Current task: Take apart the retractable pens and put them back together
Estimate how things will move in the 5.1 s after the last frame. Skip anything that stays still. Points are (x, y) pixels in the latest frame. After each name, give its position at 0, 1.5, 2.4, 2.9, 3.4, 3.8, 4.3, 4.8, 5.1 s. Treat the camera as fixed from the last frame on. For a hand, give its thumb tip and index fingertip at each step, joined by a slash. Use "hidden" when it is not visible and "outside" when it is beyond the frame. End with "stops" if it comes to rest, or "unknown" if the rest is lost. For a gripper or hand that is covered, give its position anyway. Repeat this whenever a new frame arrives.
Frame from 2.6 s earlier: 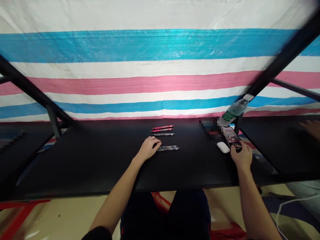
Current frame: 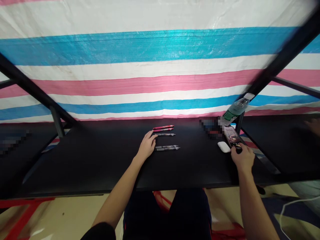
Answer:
left hand: (154, 140)/(158, 136) (153, 140)/(159, 140) (155, 136)/(154, 138) (154, 134)/(152, 142) (154, 135)/(153, 135) (154, 135)/(154, 136) (156, 135)/(156, 136) (158, 138)/(157, 137) (158, 138)/(158, 139)
right hand: (233, 147)/(238, 144) (233, 147)/(238, 143) (233, 147)/(239, 143) (233, 148)/(238, 143) (234, 148)/(238, 143) (240, 144)/(241, 140) (173, 130)/(171, 131) (176, 131)/(175, 134) (178, 131)/(176, 132)

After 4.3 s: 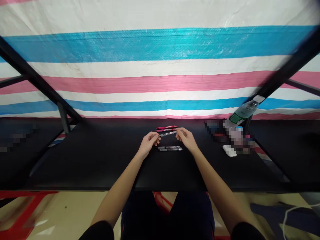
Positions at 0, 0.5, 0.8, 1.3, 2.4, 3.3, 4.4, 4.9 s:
gray retractable pen: (167, 133) (169, 135) (170, 135) (170, 136) (169, 136) (159, 132) (159, 134) (155, 131)
pen ink refill: hidden hidden hidden hidden hidden (170, 130) (174, 142) (174, 142)
left hand: (159, 135)/(159, 136) (161, 138)/(160, 136) (162, 138)/(161, 139) (162, 138)/(162, 137) (161, 137)/(161, 139) (154, 131)/(155, 135) (155, 134)/(155, 135) (157, 135)/(155, 134)
right hand: (178, 130)/(175, 131) (180, 132)/(179, 134) (182, 132)/(180, 132) (180, 132)/(178, 134) (181, 132)/(178, 133) (187, 129)/(186, 130) (186, 130)/(184, 131) (185, 131)/(182, 126)

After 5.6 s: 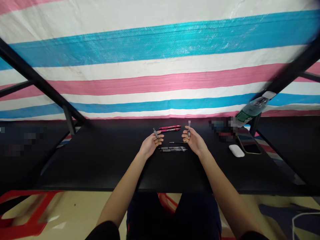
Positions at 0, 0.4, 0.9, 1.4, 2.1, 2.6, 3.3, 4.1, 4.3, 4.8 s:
gray retractable pen: (155, 134) (158, 133) (158, 132) (157, 133) (158, 134) (155, 133) (156, 134) (161, 135) stops
translucent pen barrel: (189, 128) (192, 130) (189, 131) (190, 133) (187, 136) hidden hidden hidden hidden hidden
pen ink refill: (177, 142) (177, 142) (177, 142) (177, 142) (177, 142) (176, 142) (177, 137) (179, 132) (178, 130) (176, 132)
left hand: (158, 136)/(160, 132) (159, 135)/(160, 133) (160, 135)/(158, 133) (158, 134)/(160, 133) (160, 135)/(157, 134) (153, 129)/(154, 140) (154, 130)/(157, 141) (158, 131)/(160, 139) (160, 133)/(160, 139) (161, 135)/(161, 136)
right hand: (190, 130)/(187, 127) (187, 131)/(185, 126) (187, 130)/(185, 126) (190, 134)/(189, 135) (189, 138)/(187, 137) (181, 140)/(181, 141) (180, 138)/(180, 140) (188, 132)/(186, 132) (190, 130)/(188, 130) (188, 130)/(183, 131)

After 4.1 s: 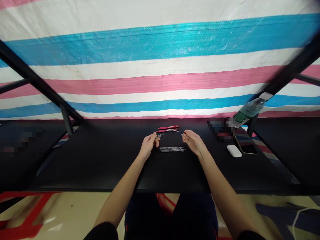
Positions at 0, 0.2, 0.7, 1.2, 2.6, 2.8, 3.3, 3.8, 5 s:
gray retractable pen: (159, 135) (160, 135) (161, 135) (163, 137) (162, 136) (162, 136) (164, 138) stops
pen ink refill: (178, 132) (176, 130) (174, 133) (175, 134) (174, 135) (174, 135) (173, 136) (171, 141) (173, 138)
left hand: (156, 131)/(159, 139) (158, 133)/(159, 139) (160, 135)/(160, 136) (160, 135)/(160, 137) (160, 135)/(160, 136) (160, 135)/(160, 136) (162, 139)/(162, 138) (164, 139)/(163, 141) (162, 137)/(162, 139)
right hand: (187, 132)/(185, 132) (189, 131)/(186, 130) (187, 131)/(182, 131) (186, 131)/(181, 132) (186, 132)/(181, 133) (186, 132)/(181, 133) (184, 134)/(179, 134) (175, 144)/(169, 139) (193, 140)/(189, 137)

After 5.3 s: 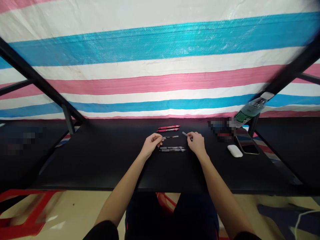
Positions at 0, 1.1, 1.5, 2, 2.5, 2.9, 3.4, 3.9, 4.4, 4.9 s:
translucent pen barrel: (186, 135) (179, 134) hidden hidden hidden hidden hidden hidden hidden hidden
left hand: (163, 137)/(162, 138) (158, 133)/(157, 135) (162, 136)/(160, 137) (163, 137)/(162, 140) (163, 137)/(160, 138) (163, 136)/(162, 138) (160, 134)/(160, 143) (163, 137)/(163, 138) (160, 134)/(161, 141) (160, 135)/(161, 142)
right hand: (189, 137)/(187, 136) (188, 131)/(183, 132) (183, 134)/(179, 134) (181, 137)/(177, 137) (180, 137)/(175, 137) (181, 136)/(177, 136) (182, 136)/(178, 134) stops

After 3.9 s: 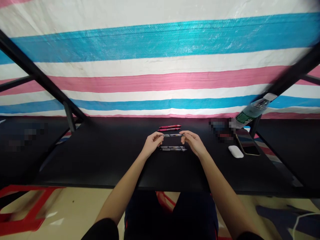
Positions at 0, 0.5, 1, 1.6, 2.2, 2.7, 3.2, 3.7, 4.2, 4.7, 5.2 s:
gray retractable pen: (173, 135) (172, 134) (172, 135) (171, 136) (173, 135) (173, 136) (192, 138) (194, 135) (193, 136) (185, 140) (174, 140)
left hand: (164, 136)/(164, 137) (161, 133)/(162, 140) (162, 134)/(162, 141) (162, 134)/(162, 140) (164, 135)/(164, 139) (165, 136)/(165, 140) (167, 141)/(167, 142) (164, 141)/(166, 143) (164, 141)/(166, 143) (164, 140)/(166, 142) (168, 143)/(169, 143)
right hand: (184, 133)/(180, 134) (185, 133)/(181, 133) (185, 134)/(180, 134) (185, 134)/(180, 134) (186, 132)/(181, 133) (185, 133)/(181, 133) (198, 125)/(196, 131) (214, 127)/(209, 139) (208, 125)/(208, 137) (197, 126)/(191, 136) (180, 134)/(178, 138)

